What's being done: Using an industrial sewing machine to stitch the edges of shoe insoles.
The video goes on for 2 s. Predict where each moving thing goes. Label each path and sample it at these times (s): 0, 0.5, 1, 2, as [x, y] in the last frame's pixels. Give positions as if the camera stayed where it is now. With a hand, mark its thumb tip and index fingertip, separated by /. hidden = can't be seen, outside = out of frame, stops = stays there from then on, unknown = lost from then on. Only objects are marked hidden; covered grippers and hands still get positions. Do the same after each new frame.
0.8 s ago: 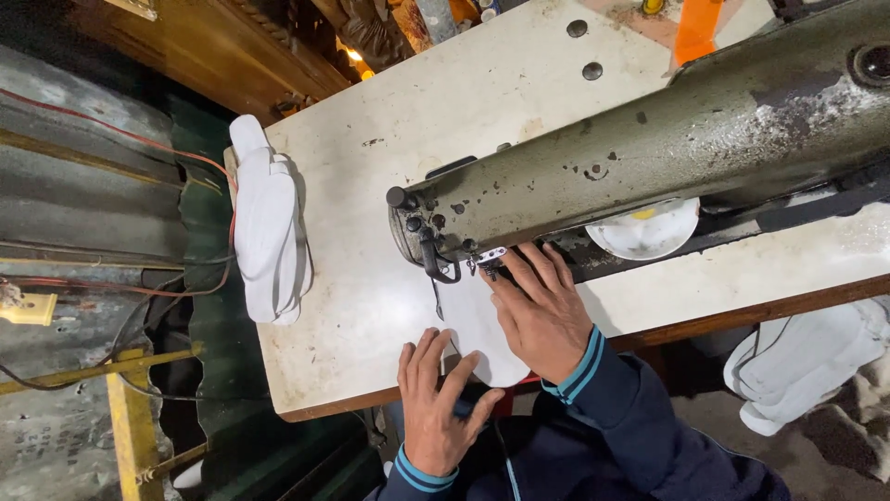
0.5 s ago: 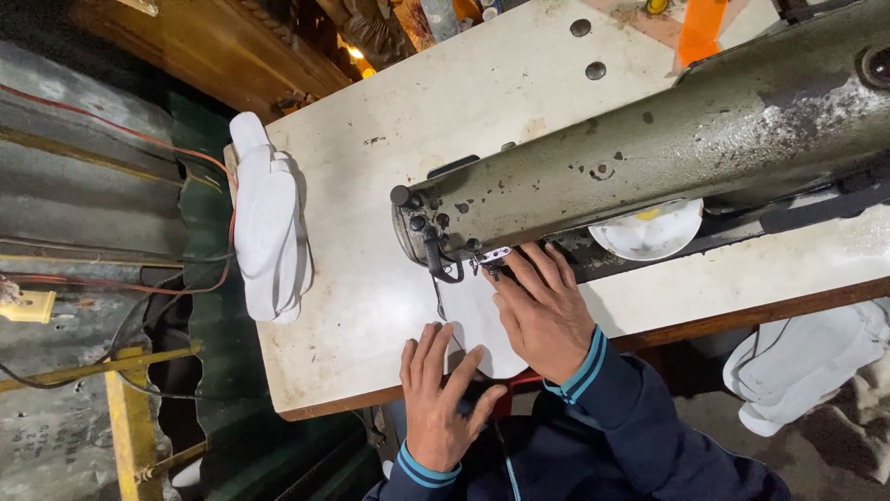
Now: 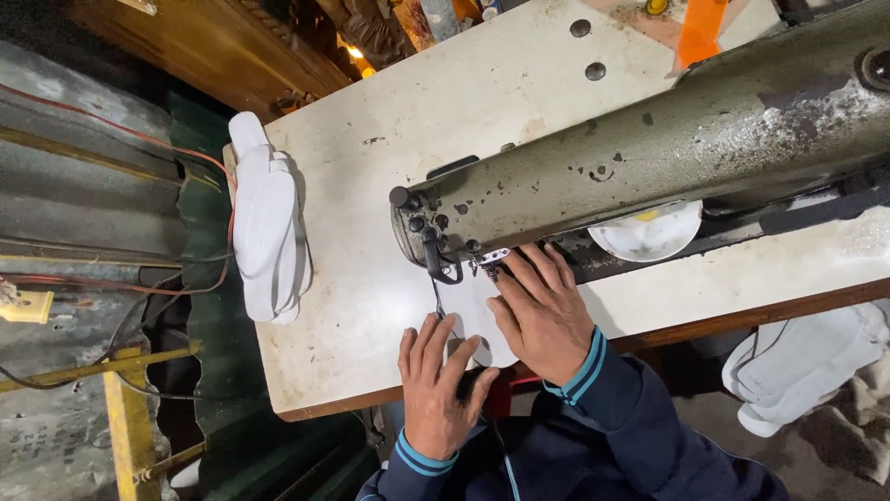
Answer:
white shoe insole: [464, 281] [461, 268] [460, 253] [450, 223]
left hand: [495, 369]/[476, 339] [482, 359]/[463, 328] [461, 345]/[446, 313] [452, 305]/[433, 274]

